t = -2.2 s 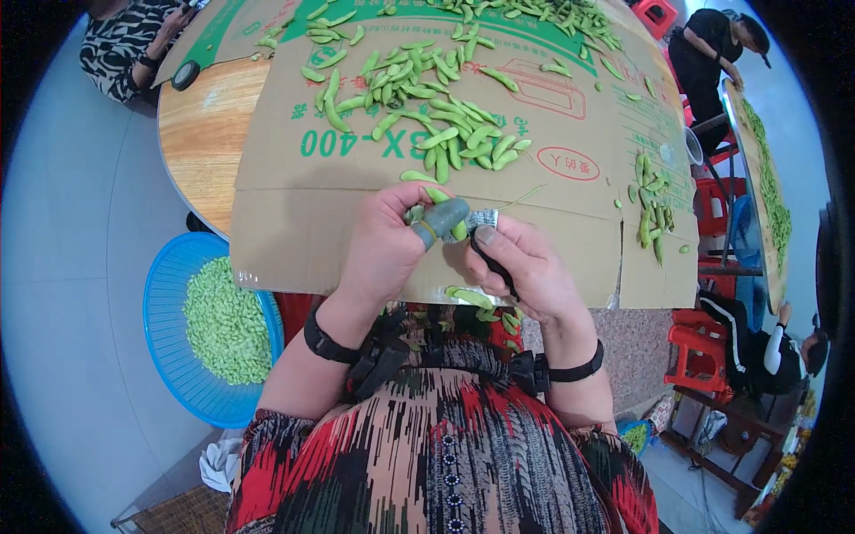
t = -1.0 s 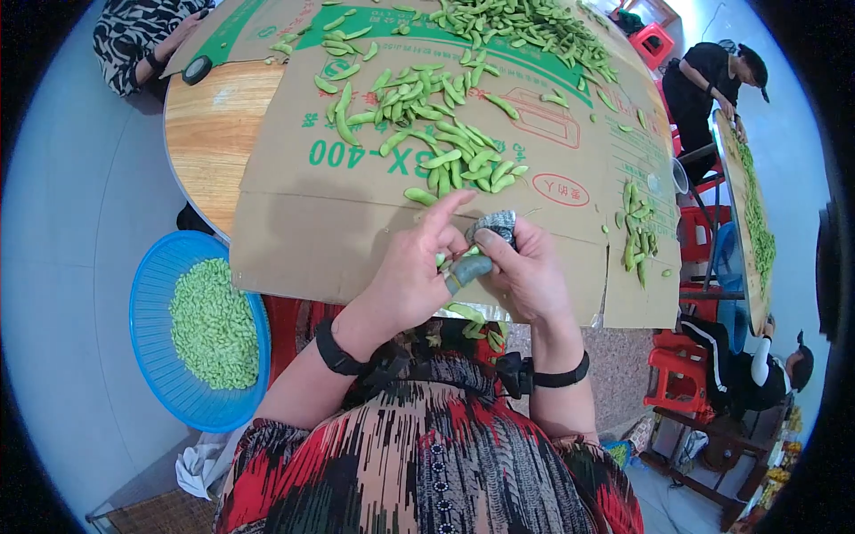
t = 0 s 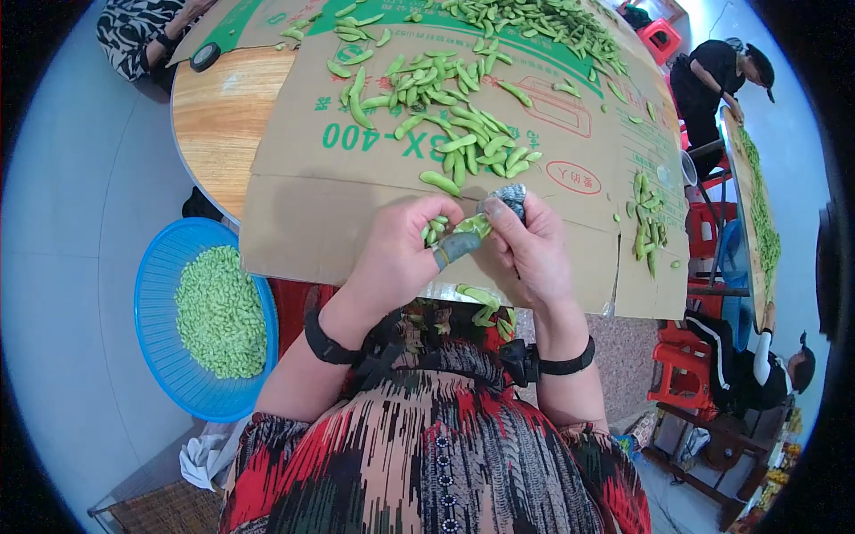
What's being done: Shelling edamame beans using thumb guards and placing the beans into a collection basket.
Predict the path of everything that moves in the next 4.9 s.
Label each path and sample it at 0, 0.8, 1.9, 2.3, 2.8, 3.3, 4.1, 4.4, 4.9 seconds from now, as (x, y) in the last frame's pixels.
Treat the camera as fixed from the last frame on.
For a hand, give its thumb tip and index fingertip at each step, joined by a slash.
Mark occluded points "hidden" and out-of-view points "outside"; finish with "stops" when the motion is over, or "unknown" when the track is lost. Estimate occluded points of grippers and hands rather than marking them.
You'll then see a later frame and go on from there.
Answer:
small black-handled knife: (512, 214) (499, 218) (504, 232) (485, 229) (530, 218) (505, 203) (500, 266) (511, 252) (528, 229)
handful of shelled beans: (434, 230) (439, 244) (441, 215) (437, 210) (422, 201) (421, 222) (441, 223) (449, 224) (458, 241)
green edamame pod: (440, 182) (461, 205) (473, 203) (460, 198) (482, 194) (449, 286) (449, 286) (449, 286) hidden
green edamame pod: hidden (470, 182) (470, 182) (470, 182) (470, 182) (476, 183) (477, 235) (471, 217) (485, 236)
left hand: (461, 240)/(458, 224) (450, 238)/(465, 208) (471, 218)/(471, 203) (460, 218)/(466, 195) (444, 212)/(453, 187) (455, 231)/(467, 210) (468, 224)/(475, 211) (483, 232)/(482, 216) (480, 244)/(491, 194)
right hand: (492, 202)/(490, 215) (474, 216)/(477, 225) (486, 224)/(481, 242) (472, 218)/(476, 222) (501, 222)/(493, 229) (491, 201)/(502, 203) (494, 234)/(481, 253) (488, 234)/(477, 242) (505, 225)/(496, 221)

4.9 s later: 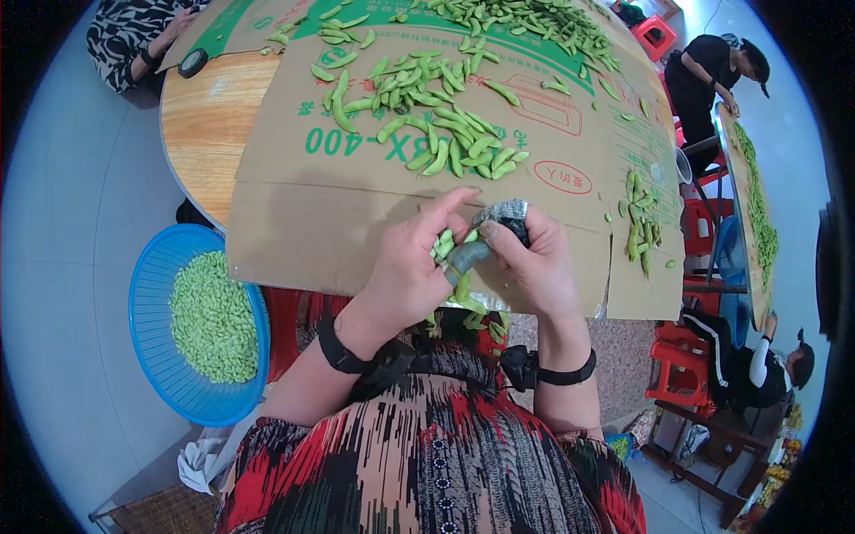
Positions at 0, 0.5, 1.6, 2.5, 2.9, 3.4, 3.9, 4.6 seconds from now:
small black-handled knife: (514, 232) (521, 289) (515, 169) (503, 261) (500, 272) (504, 270) (509, 268) (481, 227)
handful of shelled beans: (442, 246) (444, 254) (431, 224) (436, 207) hidden hidden hidden (423, 224)
green edamame pod: hidden hidden (507, 163) (477, 219) (485, 218) (458, 207) (460, 215) hidden
left hand: (466, 249)/(475, 197) (468, 258)/(471, 210) (436, 219)/(455, 195) (465, 214)/(471, 197) (468, 232)/(479, 214) (471, 221)/(474, 201) (458, 224)/(473, 205) (438, 229)/(450, 212)
right hand: (490, 228)/(482, 224) (495, 235)/(490, 237) (505, 178)/(531, 177) (500, 232)/(485, 247) (491, 238)/(478, 248) (490, 233)/(475, 237) (493, 235)/(486, 252) (466, 224)/(475, 217)

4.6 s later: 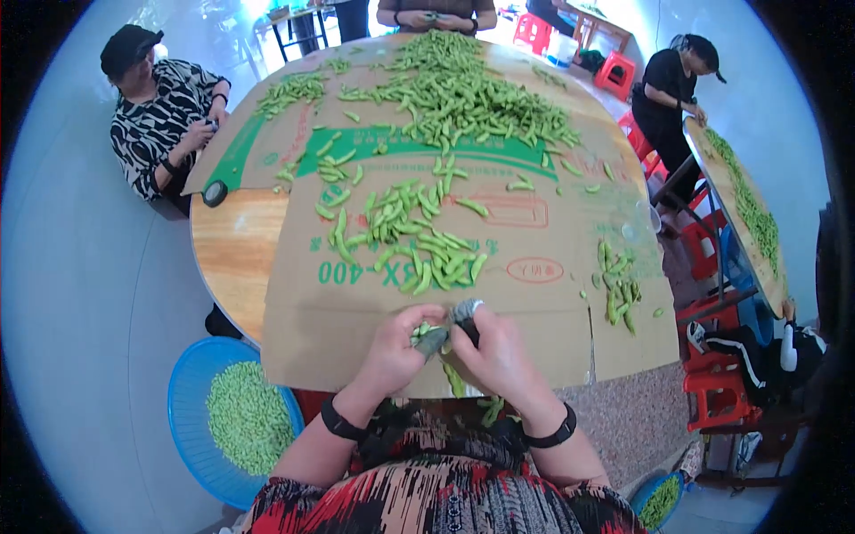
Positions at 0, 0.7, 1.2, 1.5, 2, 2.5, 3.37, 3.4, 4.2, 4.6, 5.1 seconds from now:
small black-handled knife: (468, 328) (466, 352) (450, 351) hidden hidden hidden (485, 288) (489, 287) (480, 322) (475, 339) (481, 349)
handful of shelled beans: (421, 332) (402, 318) (391, 321) (395, 326) (406, 324) (404, 323) (404, 340) (405, 342) (418, 332) (424, 327) (425, 319)
green edamame pod: hidden (433, 302) (412, 303) (423, 302) (438, 311) (450, 305) hidden hidden hidden hidden hidden
green edamame pod: hidden hidden hidden hidden hidden (455, 259) (454, 269) (454, 270) (440, 313) (436, 317) (457, 313)
left hand: (434, 335)/(442, 319) (423, 322)/(426, 301) (415, 330)/(415, 306) (421, 324)/(417, 311) (432, 329)/(432, 316) (420, 321)/(424, 310) (407, 317)/(418, 302) (410, 319)/(421, 303) (432, 317)/(433, 305) (449, 328)/(450, 313) (448, 327)/(459, 297)
right hand: (454, 328)/(462, 321) (450, 313)/(445, 323) (441, 321)/(432, 337) (439, 329)/(434, 347) (445, 332)/(433, 340) (451, 322)/(448, 339) (466, 290)/(477, 286) (469, 291)/(477, 290) (460, 332)/(453, 344) (457, 335)/(452, 343) (482, 322)/(470, 325)

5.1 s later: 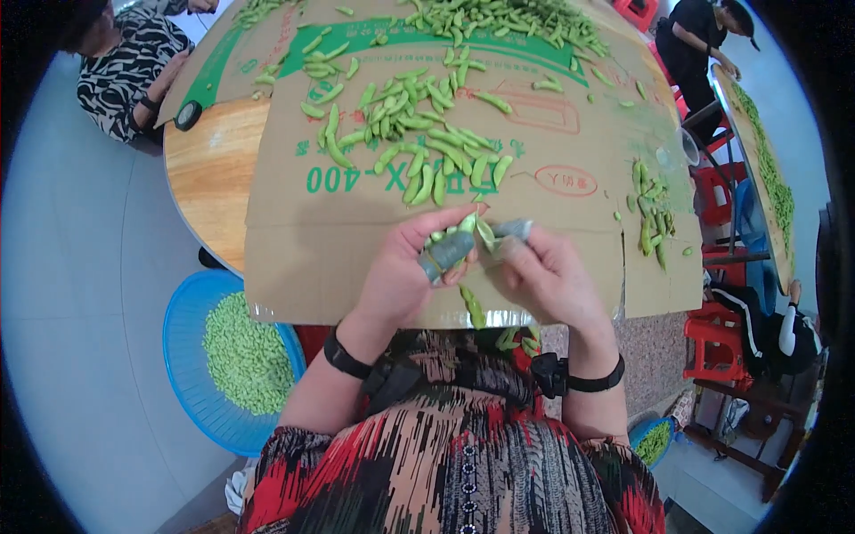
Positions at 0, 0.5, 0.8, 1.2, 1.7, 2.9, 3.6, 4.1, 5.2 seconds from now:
small black-handled knife: (505, 277) (512, 291) (516, 298) (535, 219) (522, 276) (471, 259) (528, 311) (518, 251) (519, 280)
handful of shelled beans: (438, 239) (445, 257) (449, 266) (404, 233) (430, 239) (414, 244) (435, 290) (434, 249) hidden
green edamame pod: (480, 232) (505, 298) (490, 280) hidden hidden hidden hidden hidden hidden
green edamame pod: (477, 199) (477, 199) (477, 199) (477, 199) (471, 226) (457, 231) (468, 251) (476, 266) hidden
green edamame pod: (501, 170) (501, 170) (501, 170) (501, 170) (501, 170) (501, 170) (501, 170) (501, 170) (462, 240)
left hand: (467, 250)/(480, 212) (482, 287)/(506, 254) (476, 279)/(472, 259) (392, 198)/(416, 200) (453, 250)/(461, 216) (452, 242)/(460, 210) (475, 283)/(491, 250) (460, 261)/(471, 240) (450, 265)/(461, 220)
right hand: (507, 244)/(492, 246) (506, 256)/(504, 253) (499, 244)/(500, 247) (506, 219)/(522, 219) (496, 219)/(486, 239) (489, 237)/(488, 260) (500, 253)/(494, 260) (493, 248)/(486, 247) (487, 235)/(479, 246)

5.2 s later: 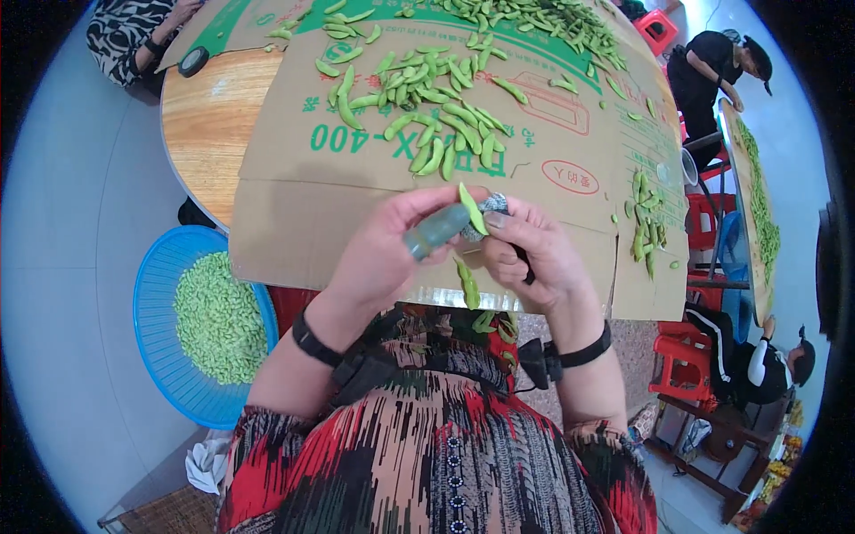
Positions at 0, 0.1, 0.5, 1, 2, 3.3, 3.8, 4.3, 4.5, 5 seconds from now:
small black-handled knife: (522, 260) (513, 253) (502, 254) (508, 236) (519, 202) hidden hidden (526, 259) (501, 255) (497, 267)
green edamame pod: hidden hidden hidden hidden (484, 183) (466, 211) (467, 300) stops
green edamame pod: hidden hidden hidden hidden hidden hidden (484, 136) (474, 214) (458, 202) (470, 220)
left hand: (453, 235)/(470, 192) (470, 220)/(478, 192) (468, 209)/(464, 195) (481, 227)/(486, 224) (474, 217)/(482, 192) (454, 225)/(476, 206) (492, 256)/(513, 246) (464, 215)/(476, 189) (455, 217)/(454, 198) (467, 229)/(469, 211)
right hand: (494, 211)/(485, 221) (500, 217)/(487, 232) (498, 225)/(488, 251) (484, 237)/(466, 234) (499, 199)/(492, 203) (499, 202)/(499, 220) (485, 144)/(503, 138) (495, 218)/(488, 227) (493, 226)/(485, 247) (486, 233)/(475, 249)

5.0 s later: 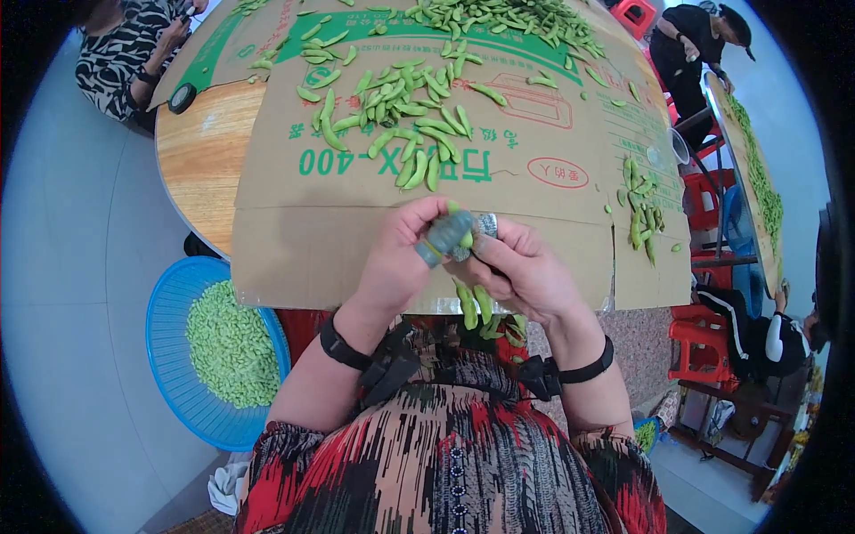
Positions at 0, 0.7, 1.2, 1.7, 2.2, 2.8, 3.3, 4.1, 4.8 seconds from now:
small black-handled knife: (492, 270) (509, 229) (493, 208) (477, 189) (488, 257) (485, 229) (503, 214) (495, 215) (488, 216)
handful of shelled beans: hidden (451, 242) (402, 214) (406, 217) (409, 220) (420, 219) (442, 237) (373, 215) (389, 214)
green edamame pod: (461, 227) (469, 234) (489, 280) hidden hidden hidden hidden hidden hidden
green edamame pod: hidden (432, 172) (432, 172) (440, 173) (444, 222) (438, 204) (463, 226) hidden hidden
green edamame pod: hidden hidden hidden hidden (411, 173) (411, 173) (411, 173) (411, 173) (428, 194)
left hand: (459, 236)/(459, 219) (472, 241)/(472, 189) (434, 215)/(431, 190) (415, 194)/(420, 172) (442, 210)/(445, 201) (454, 221)/(450, 202) (471, 235)/(461, 178) (346, 185)/(365, 183) (457, 230)/(465, 191)
right hand: (477, 238)/(468, 254) (490, 224)/(485, 221) (486, 234)/(483, 240) (459, 192)/(479, 196) (475, 230)/(473, 253) (467, 225)/(465, 237) (484, 210)/(478, 209) (415, 208)/(455, 188) (489, 219)/(505, 219)

